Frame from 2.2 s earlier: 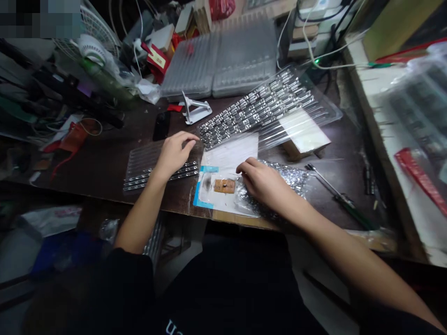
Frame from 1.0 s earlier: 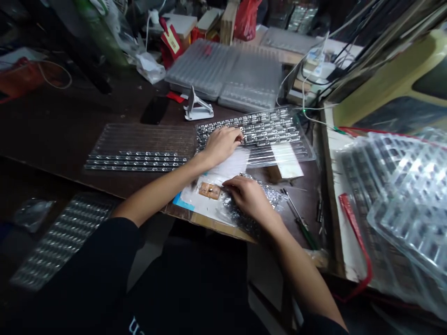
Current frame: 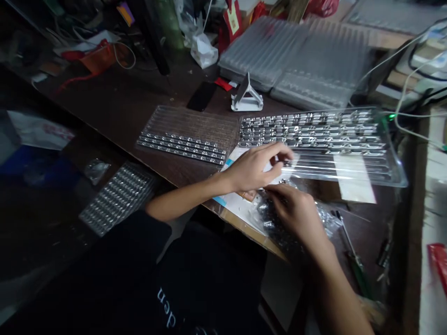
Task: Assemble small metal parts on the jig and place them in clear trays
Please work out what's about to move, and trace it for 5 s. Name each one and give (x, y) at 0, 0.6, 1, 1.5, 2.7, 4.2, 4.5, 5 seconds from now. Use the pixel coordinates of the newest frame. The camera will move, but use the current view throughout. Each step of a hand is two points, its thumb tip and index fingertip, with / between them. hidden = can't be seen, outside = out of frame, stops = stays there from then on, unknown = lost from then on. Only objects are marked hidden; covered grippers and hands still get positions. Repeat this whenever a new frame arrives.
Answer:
small silver metal clasp: (286, 163) (239, 183) (244, 186) (244, 190) (252, 188) (213, 141) hidden hidden
left hand: (279, 159)/(293, 162) (241, 183)/(243, 180) (246, 189)/(248, 187) (247, 191)/(250, 188) (253, 189)/(254, 187) (218, 142)/(218, 143) (230, 140)/(229, 141) (333, 150)/(336, 147)
right hand: (271, 191)/(262, 189) (268, 191)/(258, 189) (266, 192)/(255, 191) (261, 192)/(252, 191) (256, 191)/(254, 192) (255, 192)/(248, 184) (275, 197)/(276, 196) (276, 196)/(271, 195)

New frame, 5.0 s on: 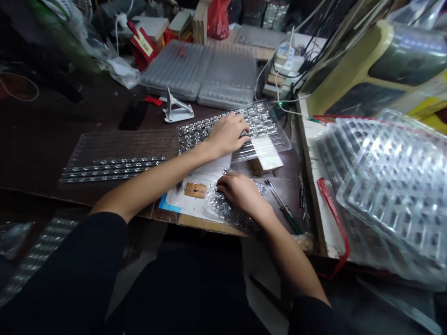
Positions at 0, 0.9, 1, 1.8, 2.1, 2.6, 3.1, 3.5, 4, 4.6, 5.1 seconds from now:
small silver metal clasp: hidden (192, 190) (192, 189) (184, 186) (193, 185) (200, 188) (191, 186) (159, 162) (155, 155) hidden hidden
left hand: (246, 137)/(248, 134) (192, 189)/(193, 186) (192, 190)/(194, 187) (184, 189)/(185, 185) (194, 186)/(194, 184) (201, 188)/(199, 189) (190, 187)/(187, 179) (159, 164)/(163, 162) (155, 155)/(159, 154) (179, 149)/(183, 149) (264, 133)/(264, 129)
right hand: (221, 185)/(218, 187) (215, 177)/(210, 177) (214, 177)/(208, 178) (196, 193)/(194, 193) (210, 184)/(215, 185) (216, 180)/(212, 180) (202, 185)/(197, 186) (198, 191)/(194, 191) (198, 193)/(193, 193) (219, 190)/(218, 191) (216, 185)/(214, 186)

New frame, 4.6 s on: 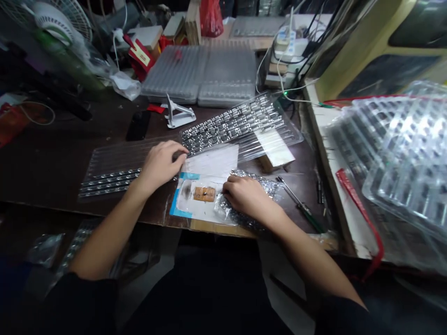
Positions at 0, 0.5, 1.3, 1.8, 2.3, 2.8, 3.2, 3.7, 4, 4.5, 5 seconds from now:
small silver metal clasp: hidden hidden (200, 193) (200, 194) (192, 191) (196, 190) (208, 192) (208, 191) (203, 193) (192, 194) (163, 162)
left hand: (183, 155)/(186, 154) (269, 128)/(268, 124) (200, 193)/(201, 191) (200, 194)/(202, 192) (193, 192)/(194, 191) (198, 191)/(199, 189) (209, 192)/(209, 191) (209, 192)/(210, 191) (204, 193)/(203, 187) (192, 195)/(191, 188) (160, 162)/(164, 159)
right hand: (227, 192)/(226, 193) (223, 188)/(221, 189) (221, 186)/(212, 188) (218, 190)/(209, 193) (209, 193)/(203, 193) (216, 190)/(214, 187) (225, 191)/(226, 193) (228, 184)/(223, 186) (220, 185)/(220, 181) (217, 186)/(213, 186) (204, 198)/(197, 198)

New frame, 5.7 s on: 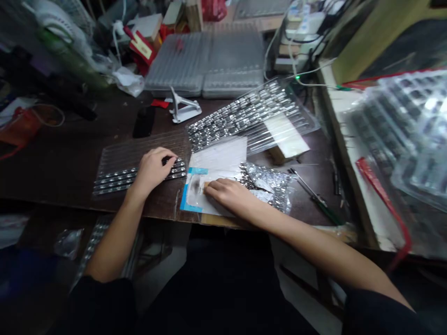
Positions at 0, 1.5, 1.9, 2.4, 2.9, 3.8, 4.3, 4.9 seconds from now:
small silver metal clasp: hidden (210, 185) (211, 188) (204, 188) (204, 187) (218, 185) (197, 187) (174, 158)
left hand: (175, 158)/(177, 158) (210, 187)/(210, 184) (212, 190)/(213, 187) (201, 187)/(204, 187) (206, 188)/(205, 186) (221, 187)/(219, 186) (199, 188)/(197, 183) (173, 158)/(178, 156)
right hand: (212, 194)/(208, 193) (229, 178)/(221, 179) (226, 180)/(221, 181) (215, 187)/(213, 188) (226, 186)/(228, 182) (239, 173)/(231, 174) (213, 190)/(208, 191) (215, 191)/(206, 187)

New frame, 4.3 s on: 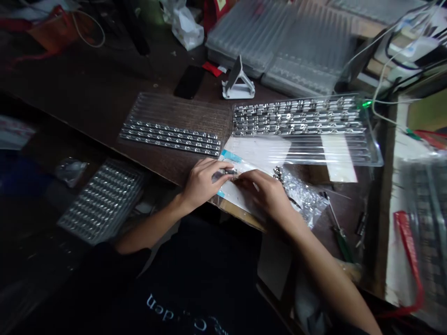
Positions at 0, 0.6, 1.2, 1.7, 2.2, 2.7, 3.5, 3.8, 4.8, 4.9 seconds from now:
small silver metal clasp: (231, 172) (214, 133) (214, 132) hidden hidden hidden hidden hidden hidden hidden
small silver metal clasp: hidden hidden hidden hidden (235, 170) (241, 179) (230, 174) (231, 174) (250, 179) (251, 179)
left hand: (233, 174)/(233, 169) (214, 133)/(218, 132) (217, 132)/(218, 134) (234, 132)/(232, 133) (233, 168)/(236, 168) (240, 180)/(242, 177) (232, 174)/(234, 172) (231, 176)/(233, 173) (253, 182)/(251, 180) (252, 180)/(252, 179)
right hand: (244, 182)/(237, 180) (247, 184)/(238, 176) (266, 184)/(262, 182) (271, 181)/(263, 181) (275, 176)/(263, 172) (275, 172)/(269, 168) (245, 182)/(239, 180) (243, 185)/(236, 182) (273, 179)/(264, 176) (275, 177)/(264, 175)

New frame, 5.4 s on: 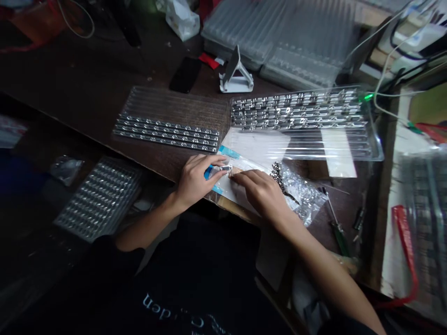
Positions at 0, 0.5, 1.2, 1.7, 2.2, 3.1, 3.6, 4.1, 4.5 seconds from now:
small silver metal clasp: (226, 168) (218, 128) (214, 116) (211, 121) (208, 125) stops
small silver metal clasp: hidden hidden hidden (248, 129) (240, 174) (229, 171) (249, 174) stops
left hand: (227, 169)/(227, 159) (219, 129)/(220, 128) (216, 120)/(220, 120) (243, 134)/(246, 132) (239, 173)/(242, 173) (229, 174)/(230, 169) (251, 176)/(249, 175) stops
right hand: (245, 181)/(231, 178) (246, 179)/(235, 169) (264, 180)/(261, 181) (269, 172)/(261, 172) (270, 168)/(262, 166) (243, 179)/(236, 179) (264, 179)/(263, 182) (273, 172)/(264, 172) (268, 174)/(260, 174)

